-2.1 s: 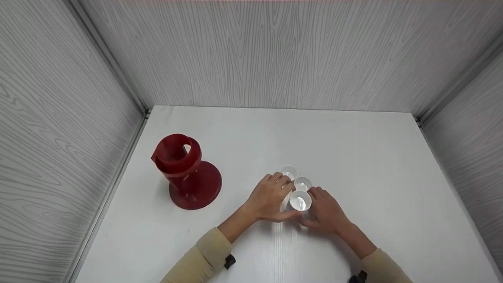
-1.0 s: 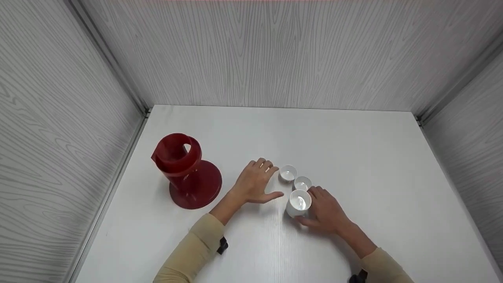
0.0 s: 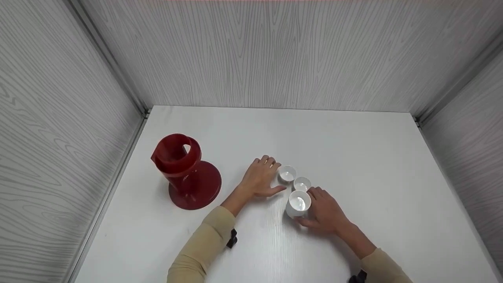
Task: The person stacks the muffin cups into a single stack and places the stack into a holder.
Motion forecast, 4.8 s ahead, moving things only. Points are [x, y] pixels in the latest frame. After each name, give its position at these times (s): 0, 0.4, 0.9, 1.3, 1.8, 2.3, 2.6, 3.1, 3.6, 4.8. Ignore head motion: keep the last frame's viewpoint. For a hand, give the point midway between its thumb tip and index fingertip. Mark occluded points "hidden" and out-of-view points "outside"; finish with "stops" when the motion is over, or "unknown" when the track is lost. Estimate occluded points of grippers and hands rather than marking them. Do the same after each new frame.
white muffin cup: [287, 175] [287, 175] [287, 174] [288, 174] [288, 175] [285, 175] [285, 176] [284, 177] [282, 179] [280, 183]

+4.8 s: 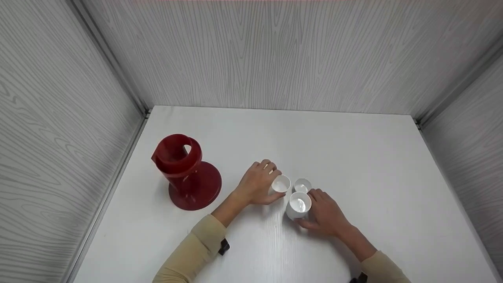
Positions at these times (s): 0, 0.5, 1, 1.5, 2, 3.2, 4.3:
white muffin cup: [281, 185] [281, 185] [283, 184] [286, 184] [291, 188] [300, 199] hidden
left hand: [279, 179] [279, 179] [281, 179] [285, 180] [290, 184] [299, 195] [298, 198]

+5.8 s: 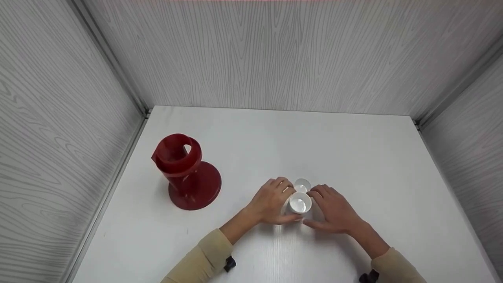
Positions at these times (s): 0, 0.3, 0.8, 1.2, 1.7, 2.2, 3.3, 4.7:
white muffin cup: [302, 186] [302, 186] [302, 186] [302, 186] [302, 186] [303, 186] [303, 187] [317, 185]
right hand: [301, 204] [304, 200] [308, 192] [307, 187] [305, 184] [303, 183] [300, 184] [313, 181]

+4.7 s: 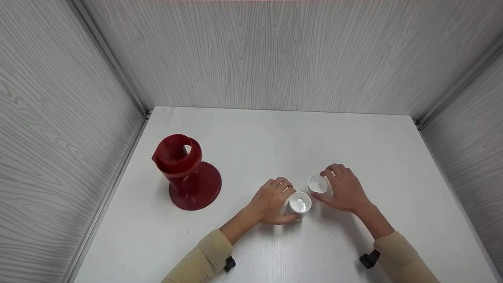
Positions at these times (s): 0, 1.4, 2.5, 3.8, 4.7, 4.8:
white muffin cup: [317, 185] [316, 192] [303, 200] hidden hidden hidden
right hand: [313, 181] [311, 189] [299, 197] [295, 200] [296, 206] [295, 206]

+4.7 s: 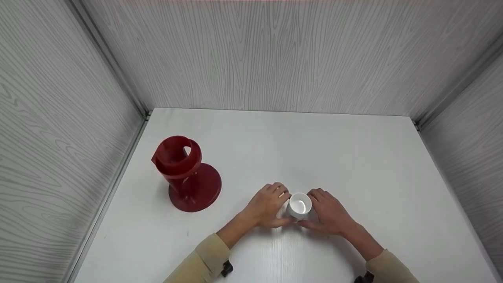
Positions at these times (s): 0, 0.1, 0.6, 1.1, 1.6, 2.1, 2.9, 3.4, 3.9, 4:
stack of white muffin cups: [299, 206] [298, 206] [298, 206] [297, 206] [287, 202] [277, 199] [257, 187] [237, 175] [216, 163] [211, 160]
left hand: [289, 205] [289, 205] [289, 205] [287, 204] [278, 200] [268, 197] [248, 185] [229, 175] [209, 164] [205, 162]
right hand: [296, 207] [295, 207] [294, 208] [292, 207] [285, 204] [274, 201] [252, 188] [233, 178] [215, 167] [212, 165]

